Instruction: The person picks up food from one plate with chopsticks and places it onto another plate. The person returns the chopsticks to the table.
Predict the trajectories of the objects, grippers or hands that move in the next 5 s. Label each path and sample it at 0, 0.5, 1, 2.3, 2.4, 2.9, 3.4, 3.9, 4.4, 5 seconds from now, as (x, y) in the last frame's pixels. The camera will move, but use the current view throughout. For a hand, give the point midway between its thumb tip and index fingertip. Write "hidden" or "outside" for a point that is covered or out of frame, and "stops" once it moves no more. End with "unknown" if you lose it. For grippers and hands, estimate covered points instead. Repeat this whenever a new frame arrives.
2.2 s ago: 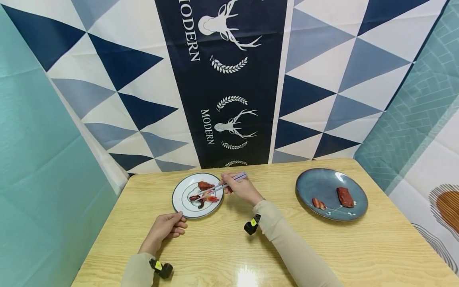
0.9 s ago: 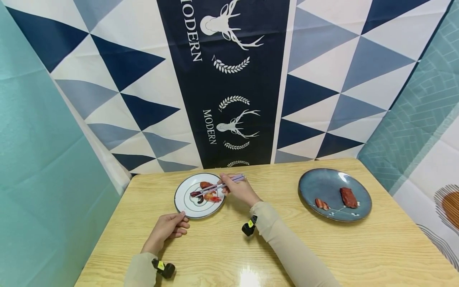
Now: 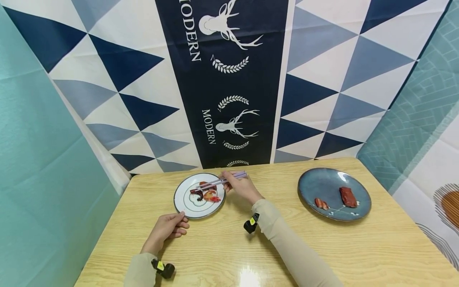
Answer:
purple chopsticks: (221, 182) (229, 181) (247, 184) (342, 185) (350, 186) (380, 199) (391, 209) (388, 214) (380, 212) (375, 208)
right hand: (228, 175) (235, 175) (252, 178) (353, 178) (360, 180) (384, 189) (393, 199) (391, 207) (381, 206) (376, 205)

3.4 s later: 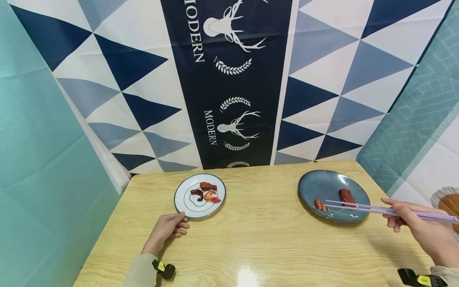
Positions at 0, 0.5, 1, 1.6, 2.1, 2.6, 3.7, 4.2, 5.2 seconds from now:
purple chopsticks: (390, 211) (387, 216) (379, 214) (374, 210) (373, 210) (378, 209) (390, 201) (391, 198) (376, 187)
striped pork belly piece: (321, 206) (321, 206) (321, 206) (321, 201) (321, 200) (324, 201) (328, 190) (328, 187) (316, 185)
right hand: (392, 201) (390, 209) (380, 208) (376, 207) (377, 206) (380, 203) (392, 194) (396, 189) (380, 181)

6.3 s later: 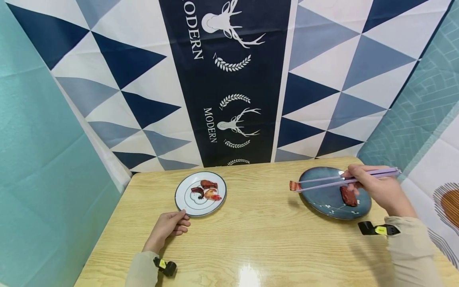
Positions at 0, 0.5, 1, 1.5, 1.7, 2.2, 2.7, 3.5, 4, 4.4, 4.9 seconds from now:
purple chopsticks: (349, 179) (335, 179) (323, 178) (315, 178) (313, 177) (309, 177) (305, 175) (295, 177) (290, 177) (287, 178) (284, 177)
striped pork belly piece: (295, 186) (286, 189) (277, 190) (270, 190) (268, 189) (266, 189) (263, 188) (255, 189) (251, 191) (248, 192) (246, 192)
right hand: (354, 174) (340, 173) (329, 172) (321, 169) (319, 169) (316, 169) (311, 168) (302, 169) (297, 169) (294, 169) (291, 169)

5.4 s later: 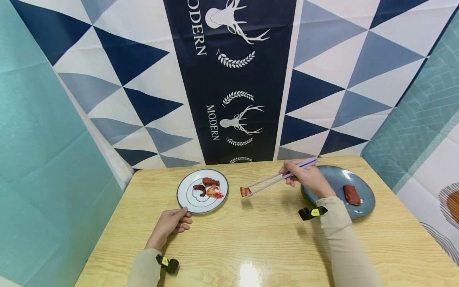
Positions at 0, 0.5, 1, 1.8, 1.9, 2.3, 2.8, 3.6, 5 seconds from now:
purple chopsticks: (283, 175) (279, 176) (275, 177) (268, 178) (267, 177) (263, 176) (258, 174) (252, 174) (247, 179)
striped pork belly piece: (245, 191) (243, 192) (240, 193) (234, 193) (233, 193) (229, 191) (225, 186) (222, 184) (220, 189)
right hand: (290, 169) (286, 169) (282, 169) (276, 170) (275, 170) (270, 168) (267, 165) (261, 166) (253, 173)

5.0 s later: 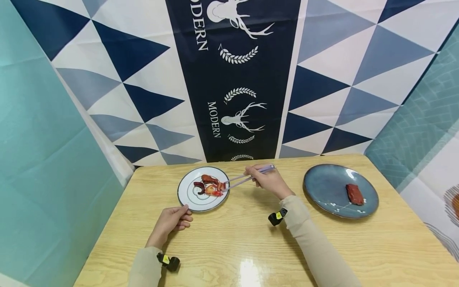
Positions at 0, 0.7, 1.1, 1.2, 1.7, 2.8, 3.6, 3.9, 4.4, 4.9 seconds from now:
purple chopsticks: (248, 177) (269, 178) (280, 182) (283, 182) (304, 181) (386, 194) (410, 202) (416, 208) (418, 208) (415, 205)
right hand: (254, 171) (278, 169) (285, 175) (289, 176) (309, 176) (387, 186) (418, 193) (421, 199) (423, 201) (424, 198)

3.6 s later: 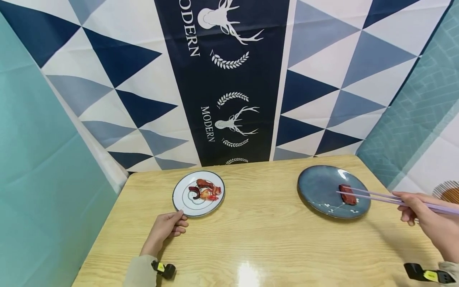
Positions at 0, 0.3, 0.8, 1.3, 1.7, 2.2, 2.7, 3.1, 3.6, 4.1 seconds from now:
purple chopsticks: (400, 201) (406, 206) (408, 206) (405, 203) (396, 201) (385, 199) (377, 197) (375, 195) (371, 193) (369, 190)
reddish-brown meat slab: (347, 195) (347, 195) (347, 195) (347, 193) (342, 192) (341, 190) (339, 189) (339, 190) (329, 198) (323, 194)
right hand: (407, 192) (410, 197) (412, 200) (413, 196) (402, 190) (392, 190) (384, 190) (382, 188) (379, 186) (379, 182)

